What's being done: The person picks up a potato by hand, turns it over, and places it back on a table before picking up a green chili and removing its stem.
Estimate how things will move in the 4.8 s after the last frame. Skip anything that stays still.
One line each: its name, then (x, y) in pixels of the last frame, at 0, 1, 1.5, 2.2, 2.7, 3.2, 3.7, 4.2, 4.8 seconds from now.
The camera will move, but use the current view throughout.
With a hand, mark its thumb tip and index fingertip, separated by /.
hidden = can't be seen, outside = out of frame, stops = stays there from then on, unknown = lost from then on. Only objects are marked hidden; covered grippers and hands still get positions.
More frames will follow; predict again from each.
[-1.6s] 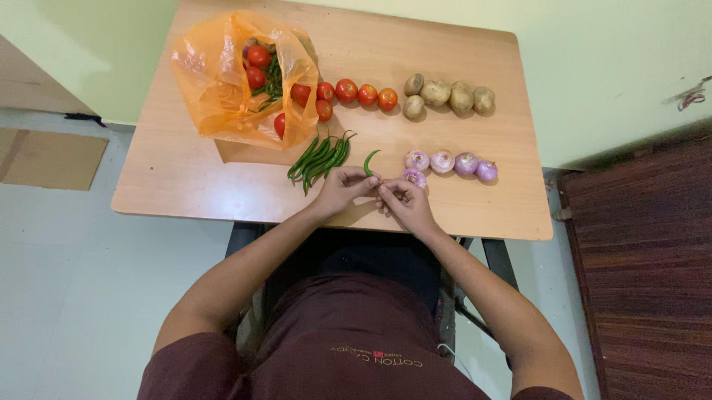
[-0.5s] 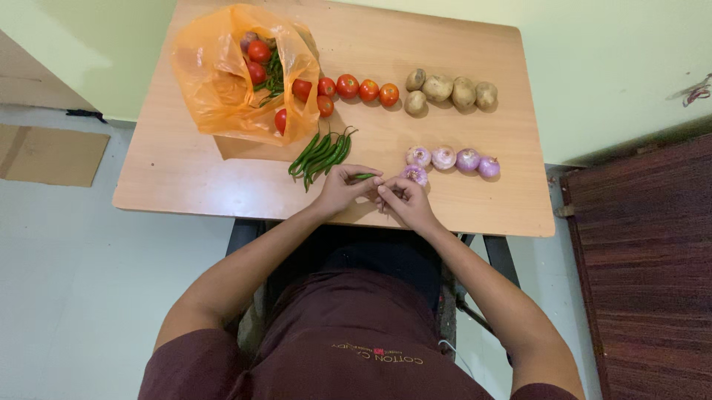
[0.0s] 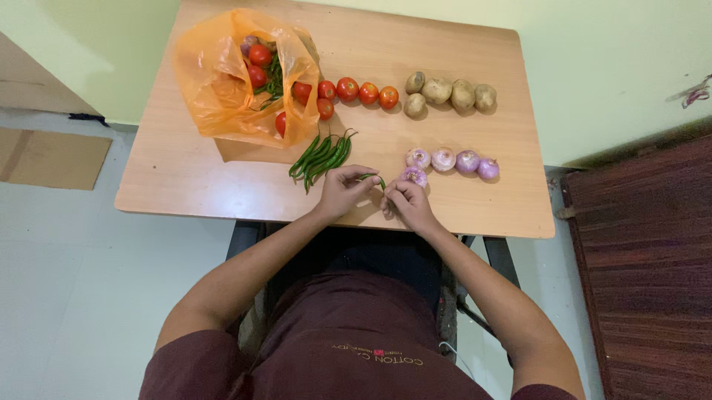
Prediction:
slender curved green chili: (374, 177) (389, 189) (399, 179) (399, 186) (377, 173) (374, 173) (373, 171) (360, 176) (366, 176)
left hand: (374, 182)/(376, 174) (374, 180)/(375, 179) (373, 176)/(376, 180) (380, 194)/(387, 182) (366, 170)/(371, 165) (366, 169)/(369, 164) (376, 188)/(377, 163) (374, 181)/(378, 176) (373, 180)/(377, 173)
right hand: (389, 189)/(384, 197) (381, 196)/(385, 176) (395, 183)/(394, 184) (387, 187)/(388, 182) (395, 182)/(390, 174) (380, 193)/(376, 190) stops

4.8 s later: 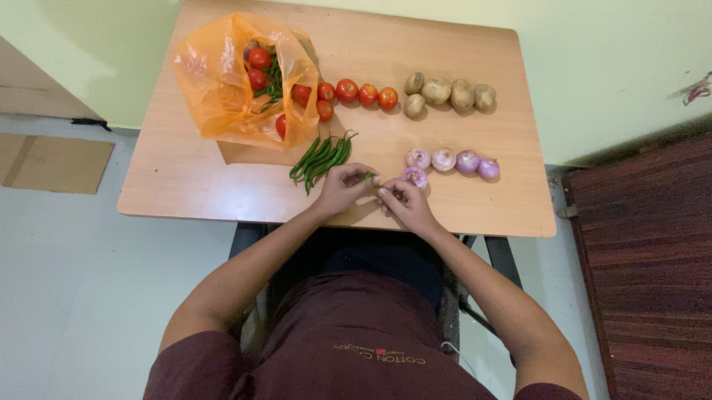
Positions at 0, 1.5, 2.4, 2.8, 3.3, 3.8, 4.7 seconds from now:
slender curved green chili: (367, 177) (390, 180) (369, 175) (369, 172) (365, 174) (372, 175) (365, 175)
left hand: (374, 181)/(378, 174) (375, 188)/(382, 170) (368, 167)/(373, 158) (377, 179)/(383, 165) (379, 182)/(381, 176) (376, 176)/(379, 170) (381, 183)/(382, 178)
right hand: (382, 192)/(379, 196) (390, 187)/(385, 178) (388, 185)/(383, 183) (384, 189)/(378, 189) (385, 188)/(385, 190) (383, 189)/(382, 195) (384, 189)/(380, 195)

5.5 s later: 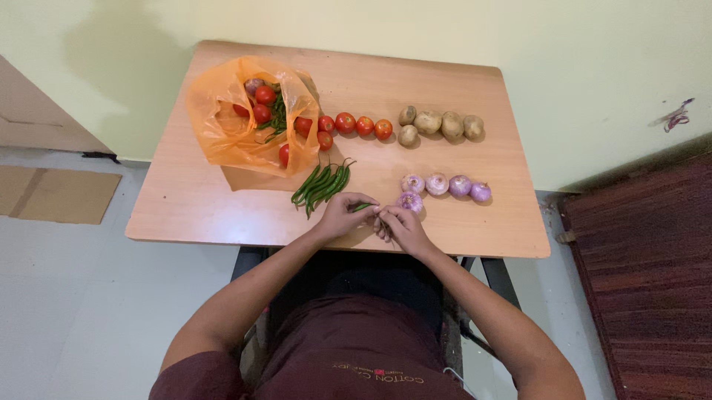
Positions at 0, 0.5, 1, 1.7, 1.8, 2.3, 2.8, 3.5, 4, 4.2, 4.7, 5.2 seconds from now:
slender curved green chili: (363, 206) (377, 207) (379, 209) (380, 213) (382, 213) (381, 214) (383, 220) (378, 211) (380, 208) (379, 210) (376, 210) (382, 207)
left hand: (374, 210)/(379, 206) (371, 204)/(373, 199) (372, 207)/(374, 202) (364, 196)/(369, 190) (366, 197)/(370, 187) (369, 202)/(373, 199) (375, 210)/(380, 208) (375, 210)/(382, 209) (364, 194)/(371, 202) (370, 202)/(375, 206) (365, 197)/(368, 201) (363, 195)/(370, 197)

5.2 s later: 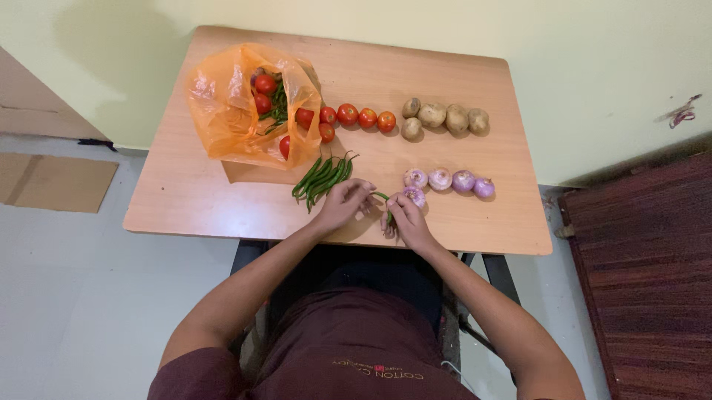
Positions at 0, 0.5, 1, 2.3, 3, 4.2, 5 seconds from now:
slender curved green chili: (386, 200) (384, 201) (392, 202) (396, 195) (378, 195) (373, 184) (364, 196)
left hand: (367, 187)/(373, 190) (372, 194)/(374, 196) (378, 201)/(378, 202) (381, 207)/(384, 202) (372, 192)/(371, 186) (381, 208)/(382, 201) (373, 200)/(379, 193)

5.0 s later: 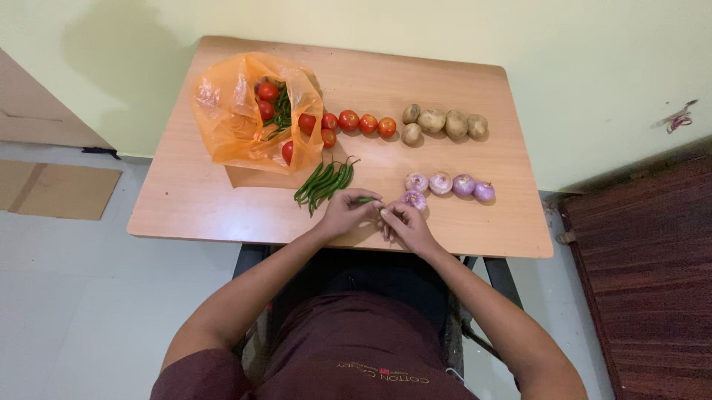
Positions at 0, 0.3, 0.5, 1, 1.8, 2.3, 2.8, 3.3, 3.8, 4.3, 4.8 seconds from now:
slender curved green chili: (366, 200) (371, 199) (376, 197) (371, 210) (360, 192) (351, 185) stops
left hand: (375, 204)/(381, 197) (373, 205)/(375, 196) (366, 194)/(365, 187) (365, 218)/(373, 206) (357, 206)/(358, 198) (346, 199)/(345, 198) (351, 186)/(347, 182) (264, 120)/(265, 116) (288, 104)/(279, 98) (280, 103)/(282, 95) (265, 100)/(266, 90)
right hand: (385, 213)/(381, 220) (385, 214)/(382, 227) (386, 214)/(383, 226) (381, 221)/(381, 228) (391, 209)/(389, 197) (385, 212)/(384, 207) (385, 212)/(383, 211) stops

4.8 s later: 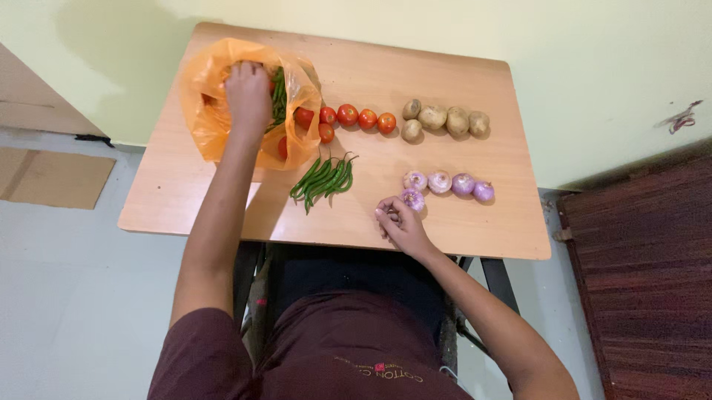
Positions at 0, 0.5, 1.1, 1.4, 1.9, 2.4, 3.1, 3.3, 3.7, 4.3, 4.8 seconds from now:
green chili with hooked end: hidden (258, 84) (406, 194) (395, 192) (359, 203) (359, 199) (349, 206) (351, 209) (358, 209) (356, 213) (362, 215)
left hand: (259, 87)/(260, 77) (240, 75)/(235, 79) (386, 241)/(388, 223) (378, 234)/(373, 211) (364, 222)/(371, 219) (365, 219)/(370, 212) (362, 216)/(366, 211) (363, 218)/(366, 212) (360, 214)/(362, 211) (358, 210)/(358, 207) (362, 213)/(368, 212)
right hand: (377, 214)/(378, 212) (379, 218)/(379, 217) (396, 209)/(382, 204) (381, 215)/(376, 218) (370, 225)/(364, 233) (368, 232)/(365, 236) (370, 227)/(363, 228) (372, 227)/(367, 235) (374, 228)/(368, 237) (372, 234)/(368, 217) (367, 240)/(366, 240)

